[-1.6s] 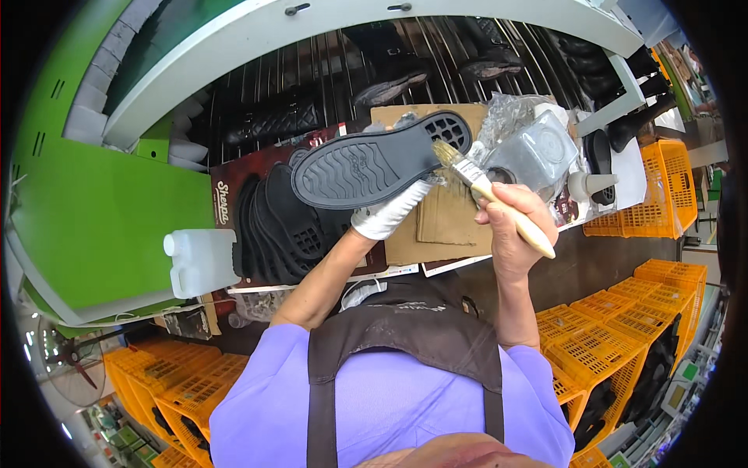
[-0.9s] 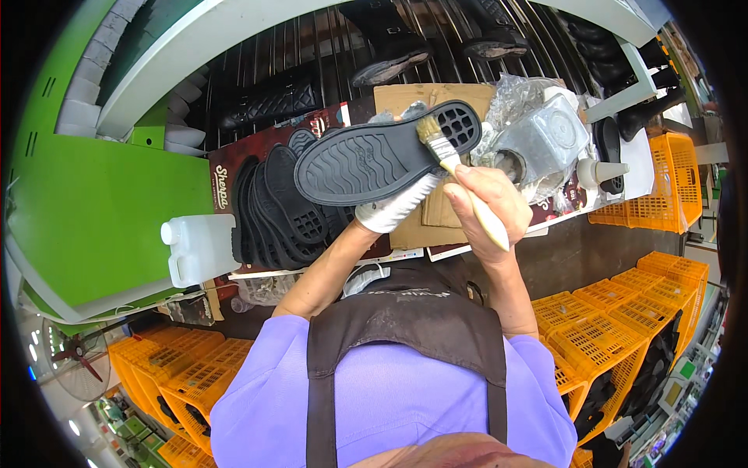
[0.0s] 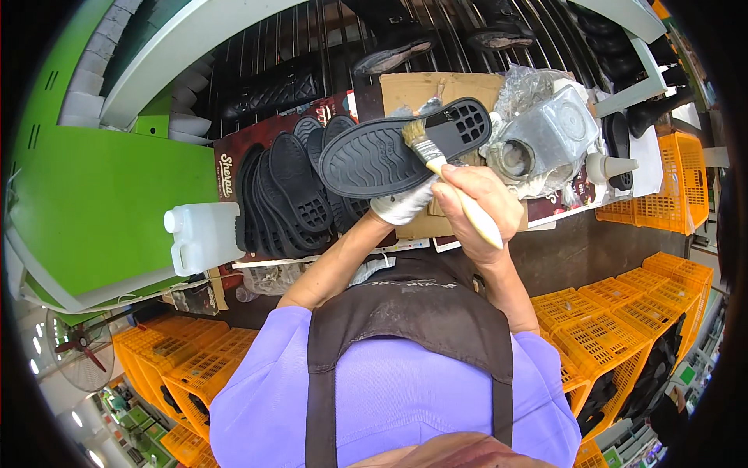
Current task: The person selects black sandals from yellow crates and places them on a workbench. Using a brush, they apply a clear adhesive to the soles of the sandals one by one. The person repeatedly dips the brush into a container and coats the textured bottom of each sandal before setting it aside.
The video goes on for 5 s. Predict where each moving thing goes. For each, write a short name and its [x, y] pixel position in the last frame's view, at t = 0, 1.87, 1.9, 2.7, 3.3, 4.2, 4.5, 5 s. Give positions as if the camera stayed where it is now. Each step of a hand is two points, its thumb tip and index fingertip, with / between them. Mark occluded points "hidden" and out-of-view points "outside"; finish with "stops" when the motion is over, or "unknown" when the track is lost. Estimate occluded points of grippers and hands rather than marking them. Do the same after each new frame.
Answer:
wooden-handled glue brush: [450, 181] [447, 146] [448, 145] [425, 176] [421, 203] [410, 216] [413, 214] [478, 187]
black rubber sole: [403, 149] [421, 198] [418, 197] [391, 170] [387, 166] [408, 212] [412, 221] [402, 199]
left hand: [452, 175]/[436, 134] [415, 245]/[436, 216] [414, 241]/[434, 210] [345, 164]/[396, 168] [351, 151]/[392, 145] [404, 214]/[424, 197] [400, 249]/[424, 205] [383, 169]/[414, 185]
right hand: [436, 185]/[449, 171] [436, 156]/[437, 149] [436, 155]/[436, 147] [415, 188]/[413, 180] [411, 219]/[409, 201] [425, 231]/[412, 219] [428, 229]/[413, 222] [490, 196]/[480, 188]

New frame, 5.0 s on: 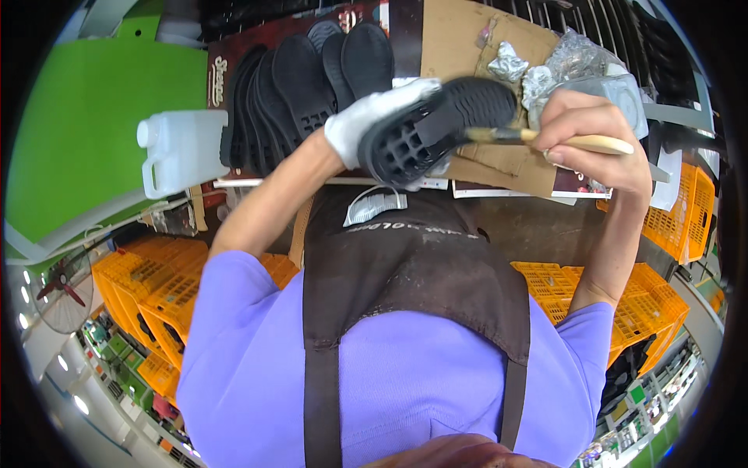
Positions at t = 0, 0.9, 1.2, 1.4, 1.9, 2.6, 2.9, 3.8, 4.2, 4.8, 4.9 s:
wooden-handled glue brush: [540, 139] [449, 138] [427, 138] [427, 131] [461, 84] [515, 61] [433, 125] [465, 135] [543, 82] [545, 126] [570, 136]
black rubber sole: [437, 129] [412, 109] [421, 113] [410, 124] [440, 150] [397, 100] [393, 85] [369, 83] hidden hidden hidden
left hand: [421, 88]/[453, 116] [460, 157]/[461, 125] [461, 161]/[462, 148] [465, 158]/[470, 140] [445, 216]/[475, 177] [357, 92]/[417, 103] [344, 79]/[400, 81] [327, 89]/[377, 73] unknown
right hand: [551, 155]/[542, 142] [426, 141]/[439, 131] [403, 144]/[414, 133] [404, 143]/[412, 131] [445, 105]/[440, 89] [512, 74]/[503, 58] [434, 134]/[422, 118] [475, 143]/[466, 131] [565, 98]/[554, 78] [557, 135]/[548, 121] [574, 140]/[568, 128]

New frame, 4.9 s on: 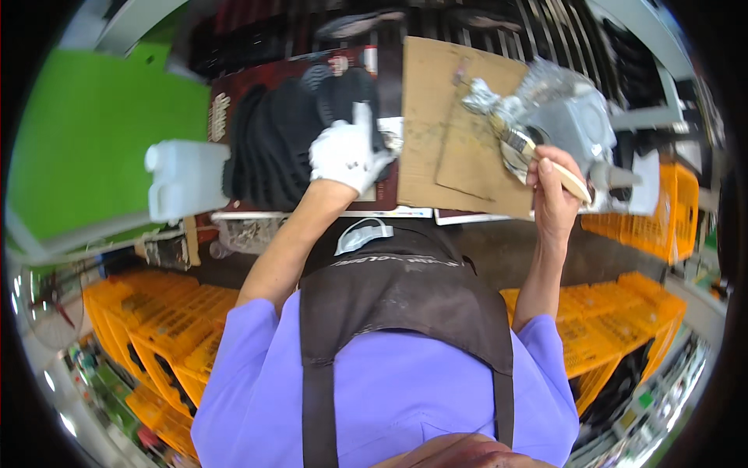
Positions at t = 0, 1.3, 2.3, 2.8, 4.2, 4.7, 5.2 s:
wooden-handled glue brush: [539, 157] [557, 175] [539, 156] [495, 150] [464, 157] [469, 133] [470, 106]
black rubber sole: [356, 105] [433, 113] [458, 104] [453, 103] [448, 122] [446, 149] [437, 160]
left hand: [391, 152]/[357, 105] [411, 135]/[436, 107] [474, 155]/[481, 102] [480, 152]/[470, 86] [477, 173]/[463, 155] [473, 199]/[477, 180] [431, 221]/[451, 198]
right hand: [543, 160]/[537, 150] [552, 182]/[547, 173] [525, 153]/[544, 148] [486, 153]/[501, 142] [447, 162]/[462, 148] [459, 136]/[458, 130] [464, 106]/[459, 105]

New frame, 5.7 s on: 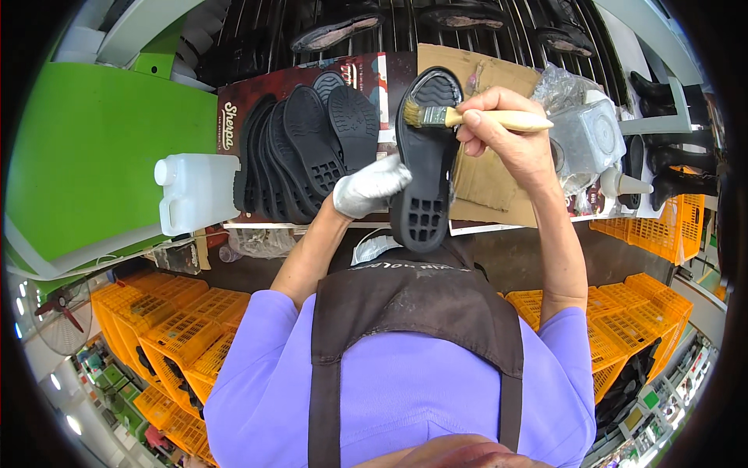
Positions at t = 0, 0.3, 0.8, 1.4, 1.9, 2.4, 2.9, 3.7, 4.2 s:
wooden-handled glue brush: [475, 118] [463, 138] [478, 126] [454, 174] [448, 190] [442, 195] [434, 190] [548, 156] [458, 206]
black rubber sole: [425, 159] [411, 153] [415, 153] [404, 139] [399, 142] [415, 181] [420, 197] [424, 163] [424, 163]
left hand: [406, 177]/[435, 163] [373, 152]/[418, 154] [375, 150]/[417, 153] [363, 137]/[400, 130] [374, 132]/[400, 117] [398, 145]/[427, 156] [413, 196]/[435, 181] [388, 142]/[430, 153] [377, 142]/[414, 142]
right hand: [467, 113]/[460, 115] [454, 132]/[447, 136] [475, 123]/[470, 119] [443, 173]/[439, 166] [439, 188]/[435, 181] [440, 195]/[435, 190] [441, 202]/[431, 188] [544, 166]/[538, 153] [466, 221]/[455, 210]

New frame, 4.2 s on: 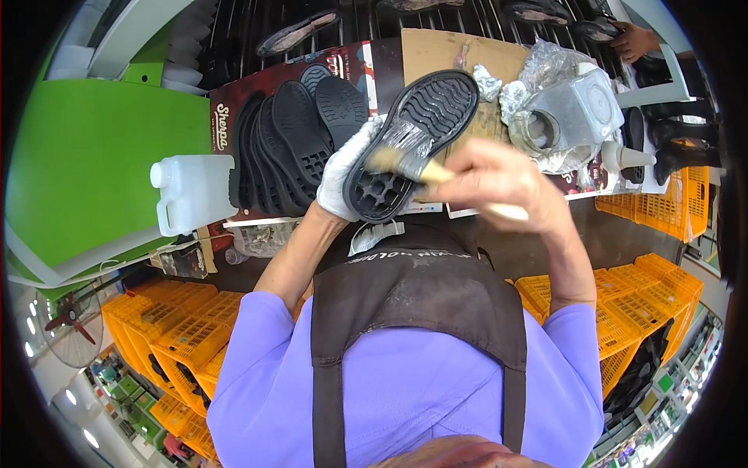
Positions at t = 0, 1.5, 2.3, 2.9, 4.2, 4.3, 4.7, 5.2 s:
wooden-handled glue brush: [446, 183] [467, 104] [448, 132] [481, 124] [436, 164] [434, 181] [459, 117] [450, 123]
black rubber sole: [411, 144] [393, 142] [373, 115] [330, 160] [354, 163] [352, 160] [353, 166] [354, 173]
left hand: [361, 126]/[399, 122] [353, 136]/[398, 139] [350, 122]/[379, 111] [391, 148]/[367, 108] [366, 118]/[349, 103] [353, 112]/[337, 84] [369, 123]/[358, 112] [374, 132]/[361, 107]
right hand: [458, 198]/[443, 186] [459, 118]/[451, 104] [442, 143]/[437, 134] [485, 111]/[474, 116] [412, 160]/[416, 158] [408, 172]/[413, 175] [449, 105]/[444, 110] [435, 112]/[435, 118]

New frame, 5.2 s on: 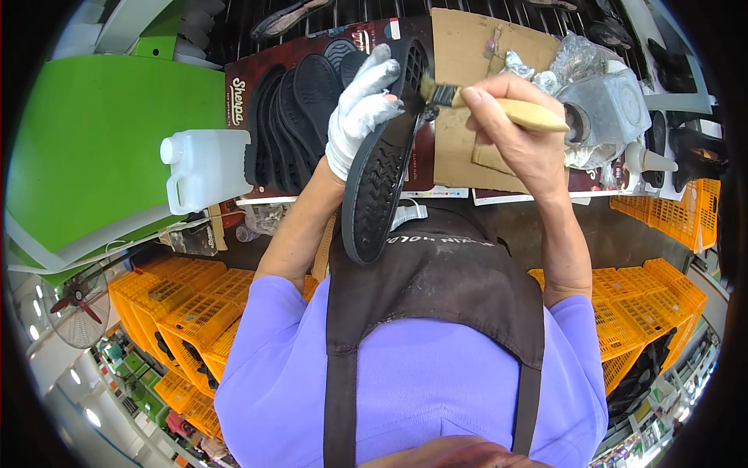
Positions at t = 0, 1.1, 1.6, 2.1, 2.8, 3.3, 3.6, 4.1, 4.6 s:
wooden-handled glue brush: [493, 106] [471, 153] [518, 97] [548, 133] [587, 144] [603, 153] [600, 147] [625, 163] [593, 160]
black rubber sole: [382, 152] [400, 100] hidden hidden hidden hidden hidden hidden hidden
black rubber sole: [353, 67] [353, 67] [353, 67] [353, 67] [322, 90] [337, 70] [420, 70] [440, 64] [483, 88]
left hand: [405, 110]/[394, 83] [355, 108]/[397, 96] unknown
right hand: [479, 94]/[476, 100] [473, 154]/[465, 145] [531, 104]/[517, 98] [554, 131]/[542, 126] [580, 133]/[583, 133] [598, 135]/[592, 143] [593, 145]/[590, 143] [626, 160]/[622, 155] [579, 164]/[594, 150]

